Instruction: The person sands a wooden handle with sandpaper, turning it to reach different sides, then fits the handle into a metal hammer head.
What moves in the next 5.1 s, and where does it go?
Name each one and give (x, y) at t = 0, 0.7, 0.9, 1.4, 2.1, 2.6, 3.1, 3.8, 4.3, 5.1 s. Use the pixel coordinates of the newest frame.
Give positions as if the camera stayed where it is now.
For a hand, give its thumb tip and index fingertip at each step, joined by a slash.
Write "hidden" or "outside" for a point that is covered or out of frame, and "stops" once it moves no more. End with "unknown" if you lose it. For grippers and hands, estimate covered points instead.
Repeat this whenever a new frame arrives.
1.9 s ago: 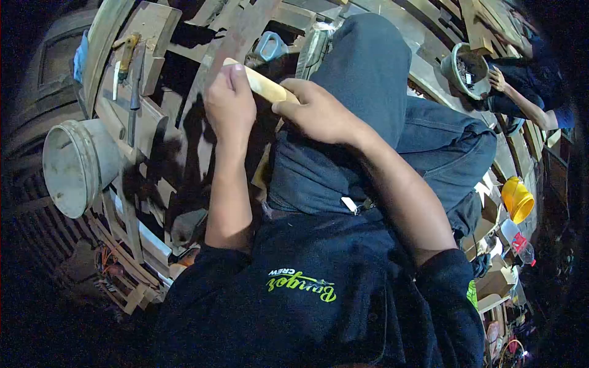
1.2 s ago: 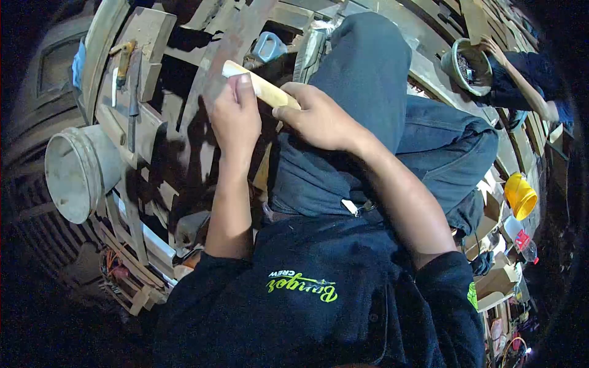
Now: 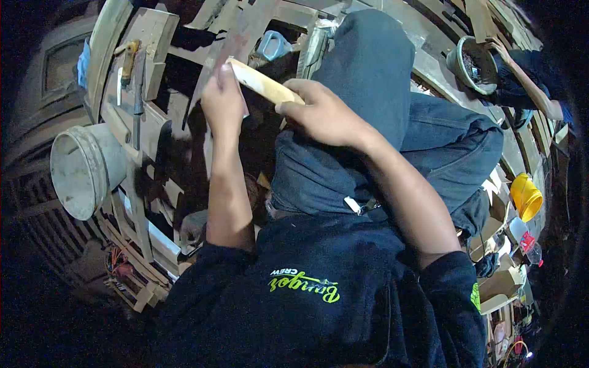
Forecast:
pale wooden handle: (279, 92) (277, 91) (280, 91) (279, 90) (280, 87) (281, 81) (275, 77) (276, 76) (275, 66) (282, 12)
folded reddish sandpaper: (234, 86) (226, 83) (240, 90) (233, 83) (250, 89) (249, 78) (236, 82) (238, 67) (217, 89) (218, 113)
left hand: (223, 64)/(230, 76) (216, 61)/(228, 70) (221, 61)/(233, 76) (219, 58)/(232, 70) (237, 60)/(248, 76) (241, 55)/(253, 72) (216, 58)/(240, 77) (222, 47)/(240, 66) (197, 67)/(220, 75) (193, 88)/(215, 109)
right hand: (274, 108)/(280, 103) (275, 104)/(278, 98) (275, 104)/(279, 100) (274, 102)/(277, 104) (282, 99)/(280, 106) (284, 92)/(283, 101) (282, 82)/(279, 99) (281, 80)/(275, 97) (295, 74)/(280, 93) (287, 48)/(298, 31)

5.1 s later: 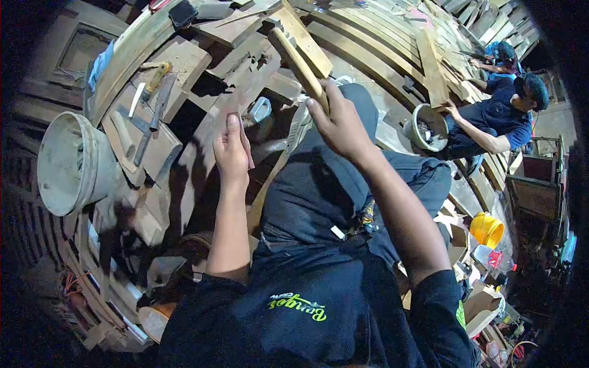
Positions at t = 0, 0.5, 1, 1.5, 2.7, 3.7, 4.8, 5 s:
pale wooden handle: (308, 78) (318, 100) (302, 145) (314, 161) stops
folded reddish sandpaper: (244, 140) (240, 142) (257, 136) (296, 150) (291, 142) (281, 134) (279, 131) (292, 146)
left hand: (231, 114)/(242, 137) (228, 118)/(239, 139) (259, 129)/(261, 134) (302, 145)/(291, 155) (296, 139)/(283, 147) (288, 130)/(275, 138) (284, 126)/(273, 137) (298, 142)/(286, 150)
right hand: (307, 102)/(313, 93) (328, 106)/(331, 104) (300, 155)/(298, 161) (312, 171)/(315, 176) stops

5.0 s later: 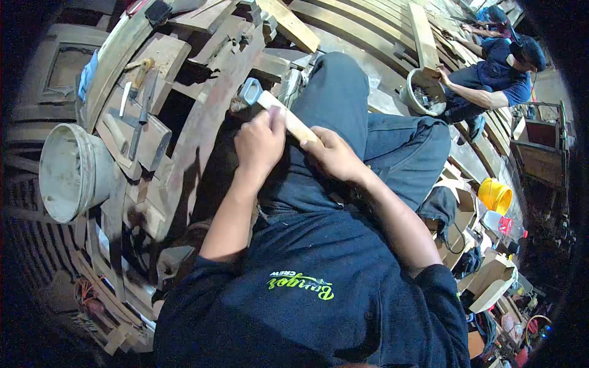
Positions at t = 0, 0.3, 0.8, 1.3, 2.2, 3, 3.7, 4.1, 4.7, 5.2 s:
folded reddish sandpaper: (277, 116) (283, 121) (275, 112) (276, 119) (263, 106) (251, 103) (253, 100) (262, 101) (257, 102) (257, 103)
left hand: (281, 111)/(272, 122) (289, 116)/(277, 126) (280, 105)/(274, 112) (283, 113)/(276, 124) (266, 97)/(261, 107) (255, 94)/(252, 104) (258, 92)/(253, 106) (265, 96)/(259, 109) stops

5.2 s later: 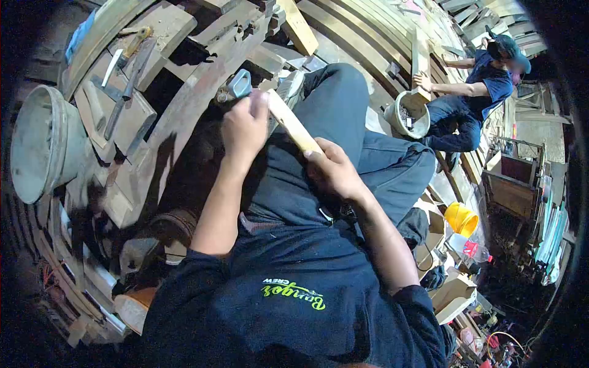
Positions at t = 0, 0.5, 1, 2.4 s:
folded reddish sandpaper: (259, 99) (277, 112) (271, 109) (262, 98)
left hand: (266, 93)/(259, 109) (284, 106)/(273, 117) (278, 103)/(268, 117) (270, 91)/(267, 111)

